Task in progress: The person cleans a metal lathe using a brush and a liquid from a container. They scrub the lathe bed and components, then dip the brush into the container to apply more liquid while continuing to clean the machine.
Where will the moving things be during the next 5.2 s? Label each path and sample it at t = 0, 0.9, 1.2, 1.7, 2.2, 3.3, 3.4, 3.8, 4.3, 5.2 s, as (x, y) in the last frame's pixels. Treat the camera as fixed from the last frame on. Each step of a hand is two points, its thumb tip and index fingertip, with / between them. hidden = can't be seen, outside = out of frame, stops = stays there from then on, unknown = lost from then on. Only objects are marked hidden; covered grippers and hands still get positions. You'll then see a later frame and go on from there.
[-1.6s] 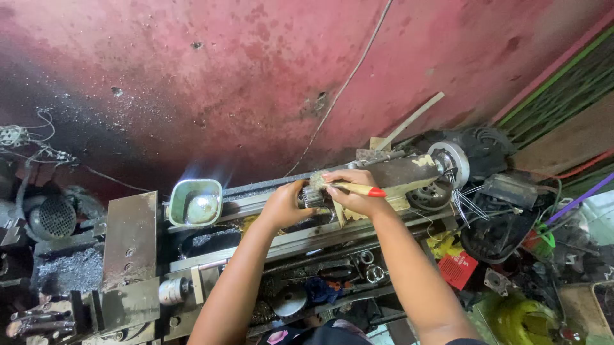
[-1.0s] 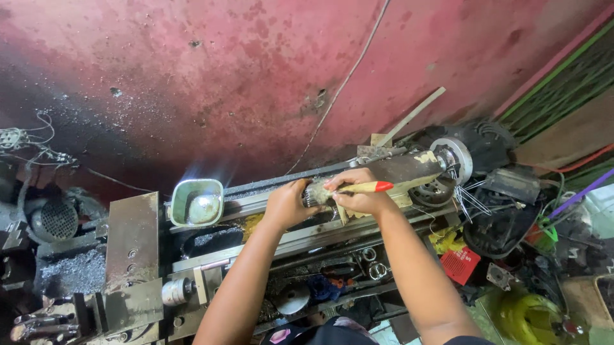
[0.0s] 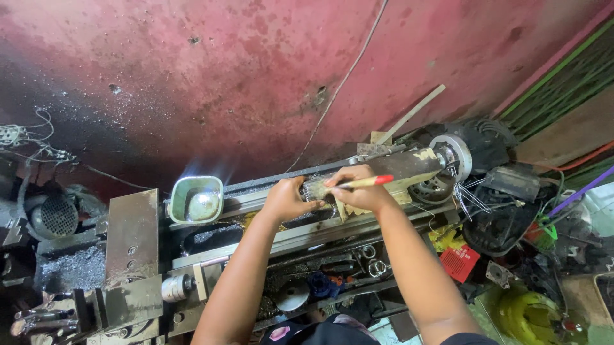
left hand: (319, 206)/(305, 189) (322, 200)/(308, 191) (319, 201)/(309, 191) (321, 200)/(313, 179) (320, 201)/(313, 185) (323, 209)/(309, 184) (323, 206)/(310, 183) stops
right hand: (331, 190)/(328, 186) (331, 177)/(329, 172) (323, 183)/(322, 180) (327, 171)/(325, 165) (320, 183)/(319, 178) (322, 182)/(319, 175) (326, 177)/(322, 169) (331, 173)/(329, 171) (331, 177)/(329, 176) (319, 176)/(319, 170)

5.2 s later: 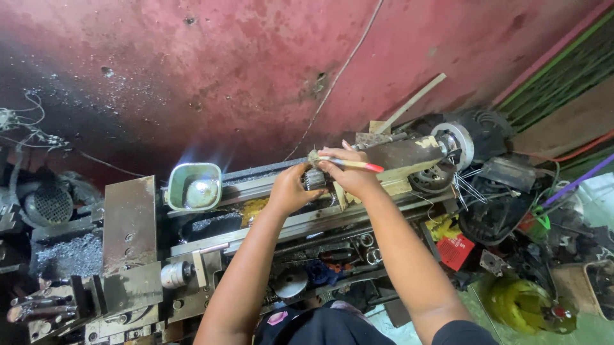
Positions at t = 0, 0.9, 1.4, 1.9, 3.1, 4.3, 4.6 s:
wooden paintbrush with red tip: (345, 163) (344, 179) (343, 179) (348, 178) (352, 174) (346, 182) (349, 175)
right hand: (320, 163)/(320, 157) (323, 183)/(320, 178) (321, 184)/(318, 177) (325, 182)/(324, 174) (328, 177)/(328, 175) (324, 185)/(326, 184) (325, 180)/(326, 177)

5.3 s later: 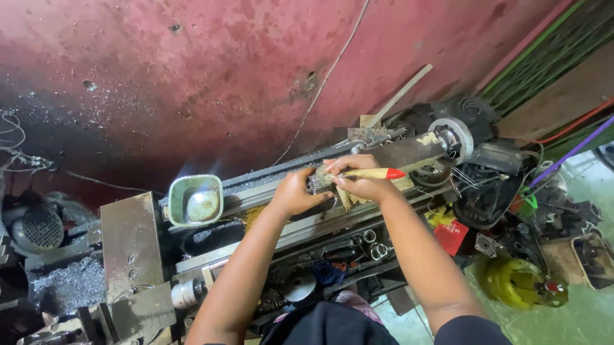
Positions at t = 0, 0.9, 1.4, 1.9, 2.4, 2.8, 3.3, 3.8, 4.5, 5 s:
wooden paintbrush with red tip: (360, 173) (351, 183) (351, 180) (358, 172) (357, 168) (350, 179) stops
left hand: (328, 194)/(318, 172) (321, 194)/(314, 175) (328, 198)/(316, 171) (332, 196)/(314, 184) (334, 195)/(316, 184) (328, 196)/(316, 168) (329, 199)/(315, 170) (330, 197)/(317, 177) (326, 193)/(314, 184) (328, 199)/(316, 172)

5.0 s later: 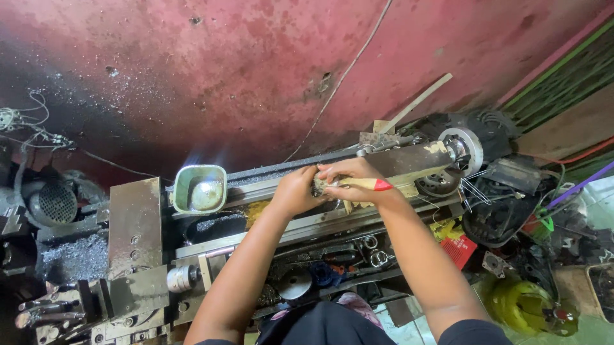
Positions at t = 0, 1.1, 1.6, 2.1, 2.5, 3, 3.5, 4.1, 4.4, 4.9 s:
wooden paintbrush with red tip: (353, 182) (354, 178) (352, 180) (350, 182) (357, 173) (358, 171) (349, 182) (346, 168) stops
right hand: (327, 190)/(330, 184) (328, 185)/(332, 183) (328, 185)/(333, 185) (322, 186)/(325, 184) (327, 178)/(330, 175) (328, 173)/(331, 171) (324, 184)/(326, 181) (318, 172)/(329, 171) (329, 169)/(329, 168) (328, 171)/(325, 166)

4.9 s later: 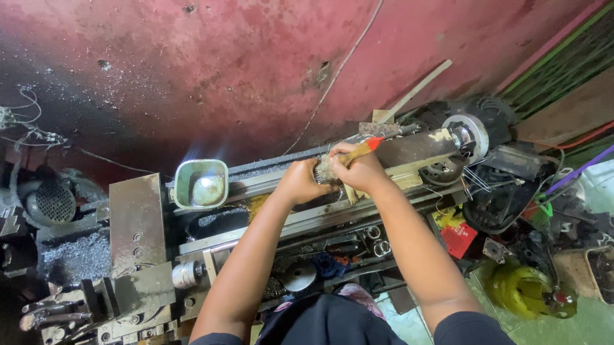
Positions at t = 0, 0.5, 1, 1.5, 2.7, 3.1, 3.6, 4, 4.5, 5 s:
left hand: (335, 190)/(320, 174) (336, 189)/(323, 167) (330, 192)/(319, 165) (329, 191)/(320, 168) (332, 189)/(319, 175) (328, 189)/(320, 164) (329, 191)/(318, 168) (331, 191)/(320, 169) (331, 189)/(320, 170) (331, 188)/(321, 160)
right hand: (332, 162)/(328, 157) (329, 166)/(327, 160) (334, 166)/(335, 158) (336, 166)/(339, 160) (335, 166)/(341, 160) (328, 171)/(333, 162) (325, 173)/(331, 164) (332, 165)/(339, 159) (334, 165)/(341, 160) (329, 168)/(338, 164)

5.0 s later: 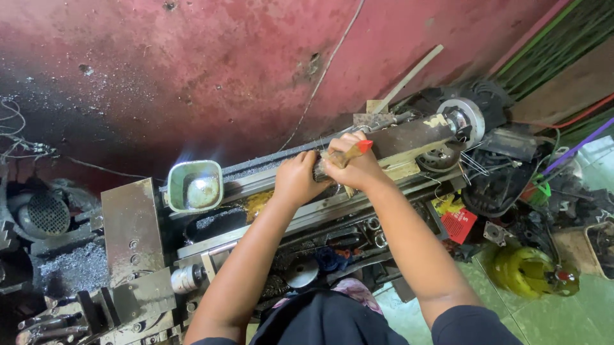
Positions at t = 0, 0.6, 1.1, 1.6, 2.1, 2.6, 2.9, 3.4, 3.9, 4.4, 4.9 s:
wooden paintbrush with red tip: (346, 155) (347, 153) (344, 152) (350, 151) (355, 149) (353, 148) (346, 158) (353, 151) (357, 147) (348, 150) (344, 152)

